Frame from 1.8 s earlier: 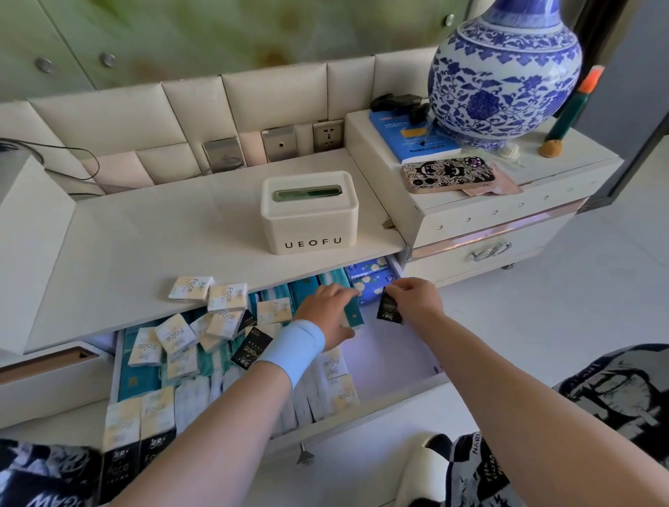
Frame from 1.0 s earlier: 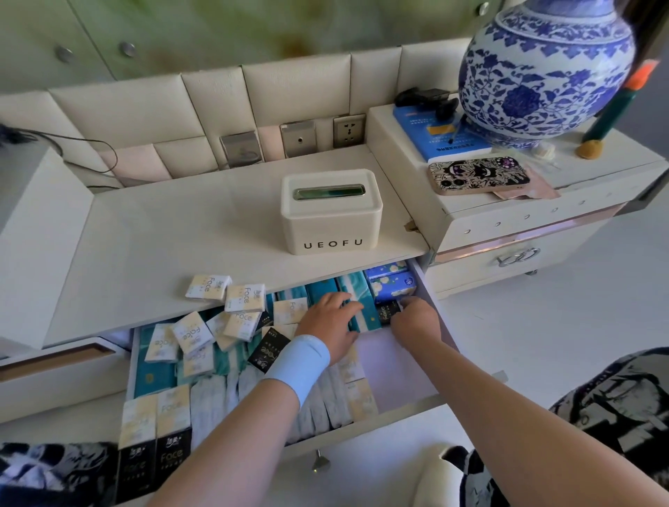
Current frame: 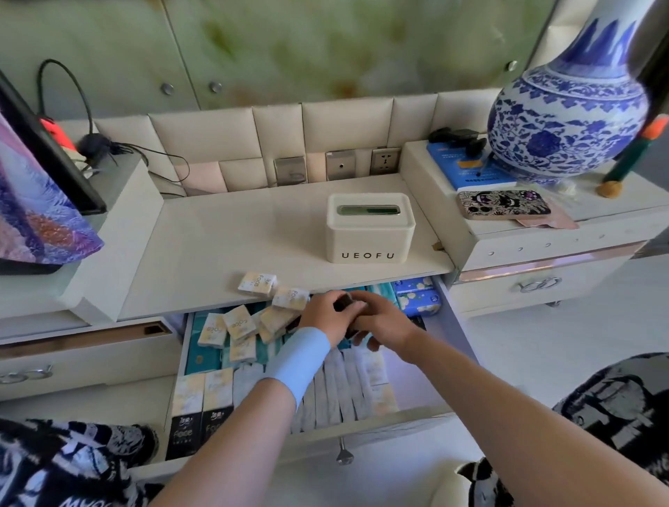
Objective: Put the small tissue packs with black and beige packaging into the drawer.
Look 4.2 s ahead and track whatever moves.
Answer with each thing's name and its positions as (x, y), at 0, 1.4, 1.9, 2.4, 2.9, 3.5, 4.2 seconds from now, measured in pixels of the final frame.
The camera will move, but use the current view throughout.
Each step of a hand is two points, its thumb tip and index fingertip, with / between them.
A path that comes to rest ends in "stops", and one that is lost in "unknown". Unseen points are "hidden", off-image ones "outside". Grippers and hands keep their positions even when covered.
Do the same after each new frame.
small black tissue pack: (344, 304) (418, 316) (413, 326) stops
small black tissue pack: (300, 319) (300, 319) (300, 319) (300, 319) (300, 319) (300, 312) (300, 304)
small beige tissue pack: (291, 299) (291, 299) (291, 299) (291, 299) (304, 306) (293, 311) (316, 290)
small beige tissue pack: (239, 322) (239, 322) (239, 322) hidden hidden (248, 314) (262, 309)
small beige tissue pack: (276, 318) (276, 318) (276, 318) (276, 318) (284, 320) (269, 331) (269, 331)
left hand: (363, 302)/(355, 303) (402, 314)/(400, 299) (389, 336)/(393, 313) (269, 322)/(268, 307) (282, 336)/(276, 305) (241, 322)/(241, 296) (272, 323)/(253, 294)
right hand: (359, 327)/(342, 304) (433, 321)/(421, 313) (429, 336)/(426, 337) (315, 313)/(307, 280) (316, 319)/(305, 299) (291, 314)/(300, 307) (300, 303)/(307, 290)

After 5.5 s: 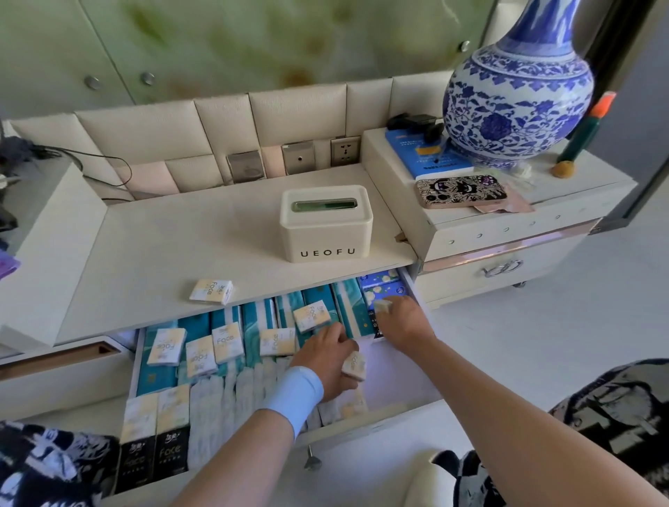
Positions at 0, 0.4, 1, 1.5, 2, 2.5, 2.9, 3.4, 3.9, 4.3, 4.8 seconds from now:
small beige tissue pack: (384, 307) (397, 322) (379, 328) (381, 329) (381, 329) (381, 329) (381, 329) (381, 329) (381, 329) (381, 329) hidden
small beige tissue pack: (354, 366) (354, 395) hidden hidden hidden hidden hidden hidden hidden hidden hidden
small beige tissue pack: (227, 342) (227, 342) (227, 342) (227, 342) (218, 342) (210, 343) (263, 335) (349, 350) (352, 368) hidden hidden
small beige tissue pack: (311, 316) (311, 316) (311, 316) (302, 325) (242, 319) (236, 339) (335, 307) (393, 310) (400, 319) (390, 328) (387, 316)
left hand: (357, 382)/(355, 347) (335, 388)/(368, 389) (334, 369)/(359, 355) (274, 359)/(283, 329) (197, 332)/(217, 319) (220, 353)/(200, 342) (246, 347)/(245, 331) (344, 360)/(347, 340) (335, 361)/(352, 350) (338, 358)/(352, 348) (337, 374)/(363, 367)
right hand: (385, 314)/(386, 321) (400, 324)/(398, 309) (395, 318)/(388, 315) (319, 331)/(302, 301) (247, 335)/(250, 307) (247, 360)/(238, 314) (336, 327)/(339, 288) (402, 330)/(392, 296) (411, 333)/(399, 300) (389, 344)/(384, 317) (399, 323)/(406, 293)

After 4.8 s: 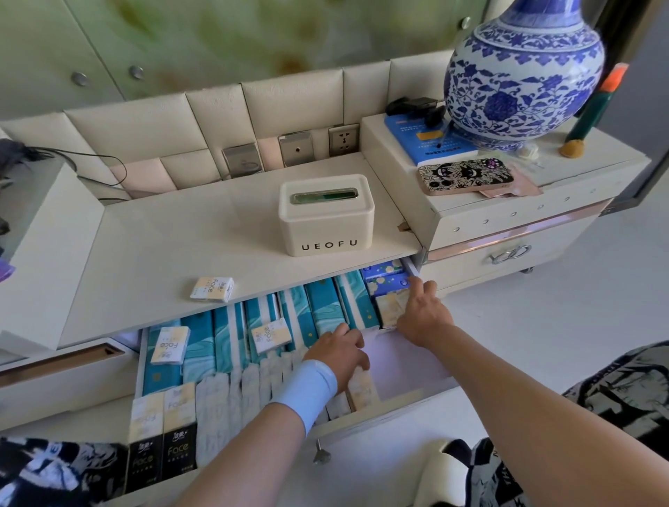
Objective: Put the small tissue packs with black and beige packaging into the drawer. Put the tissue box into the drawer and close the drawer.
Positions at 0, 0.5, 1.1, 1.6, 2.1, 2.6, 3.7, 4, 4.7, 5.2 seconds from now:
small beige tissue pack: (212, 289) (212, 289) (212, 289) (212, 289) (227, 293) (374, 293) (412, 291) (404, 296) stops
small beige tissue pack: (170, 345) (170, 345) (167, 341) (185, 347) (210, 321) (342, 329) (354, 373) hidden hidden hidden
small beige tissue pack: (271, 335) (271, 335) (271, 335) (248, 304) (246, 291) (376, 293) (390, 303) stops
left hand: (343, 368)/(369, 360) (351, 354)/(367, 338) (217, 349)/(203, 317) (184, 355)/(180, 344) (220, 323)/(191, 315) (349, 348)/(337, 325) (355, 380)/(366, 358) (351, 376)/(372, 356) (366, 377)/(378, 358) (358, 381)/(371, 359)
right hand: (405, 315)/(411, 284) (416, 320)/(406, 289) (289, 336)/(273, 311) (235, 324)/(227, 293) (237, 303)/(228, 277) (372, 310)/(373, 278) (414, 309)/(416, 278) (430, 315)/(416, 284) (414, 306)/(408, 294) (410, 321)/(395, 321)

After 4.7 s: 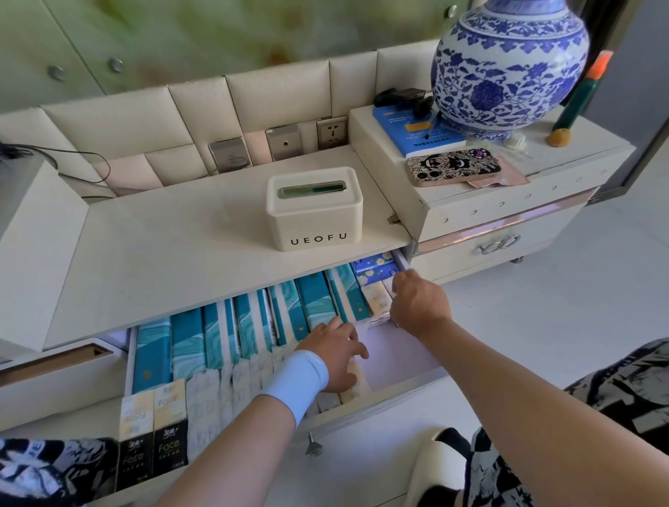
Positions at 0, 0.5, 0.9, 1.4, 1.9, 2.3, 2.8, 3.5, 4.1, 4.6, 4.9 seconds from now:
white UEOFU tissue box: (315, 208) (315, 208) (315, 208) (315, 207) (343, 237) (391, 300) (406, 331) (403, 336) (395, 341) (398, 342) (390, 349)
left hand: (357, 370)/(369, 350) (350, 373)/(362, 351) (326, 314)/(335, 294) (293, 211)/(275, 195) (303, 231)/(307, 231) (349, 282)/(344, 289) (355, 335)/(346, 307) (360, 331)/(347, 315) (331, 392)/(351, 376) (331, 392)/(348, 373) (329, 393)/(342, 374)
right hand: (404, 297)/(399, 286) (400, 313)/(386, 314) (391, 272)/(390, 268) (350, 199)/(358, 194) (371, 217)/(377, 229) (421, 268)/(439, 283) (436, 298)/(450, 307) (433, 311)/(443, 305) (348, 357)/(358, 297) (345, 363)/(353, 298) (345, 378)/(359, 302)

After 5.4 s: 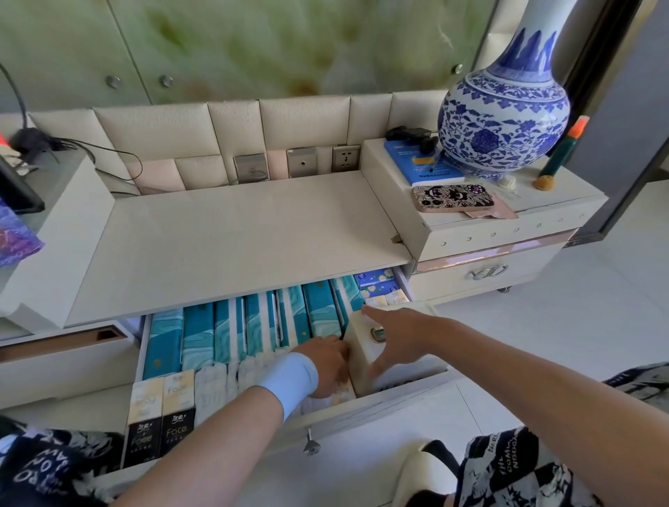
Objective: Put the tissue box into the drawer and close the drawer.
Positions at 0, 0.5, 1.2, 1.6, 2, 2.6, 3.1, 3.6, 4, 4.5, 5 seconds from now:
white UEOFU tissue box: (395, 346) (400, 344) (403, 332) (402, 329) (391, 334) (391, 345) (391, 349) (391, 349) (391, 349) (391, 349) hidden
white drawer with crystal knob: (293, 363) (293, 363) (293, 363) (293, 363) (293, 363) (293, 363) (293, 363) (294, 353) (288, 337) (285, 320) (282, 309)
left hand: (336, 380)/(339, 379) (333, 385)/(352, 372) (339, 372)/(343, 372) (347, 382)/(349, 370) (346, 387)/(341, 383) (346, 352)/(352, 327) (312, 381)/(304, 335) (267, 417)/(269, 363) (261, 383)/(257, 403) (254, 339)/(258, 353) (233, 293)/(235, 297)
right hand: (364, 378)/(359, 306) (361, 385)/(357, 308) (370, 370)/(364, 297) (368, 367)/(361, 295) (363, 376)/(357, 305) (364, 342)/(363, 319) (346, 406)/(333, 338) (343, 390)/(335, 333) (352, 375)/(358, 386) (351, 332)/(338, 334) (331, 290)/(322, 290)

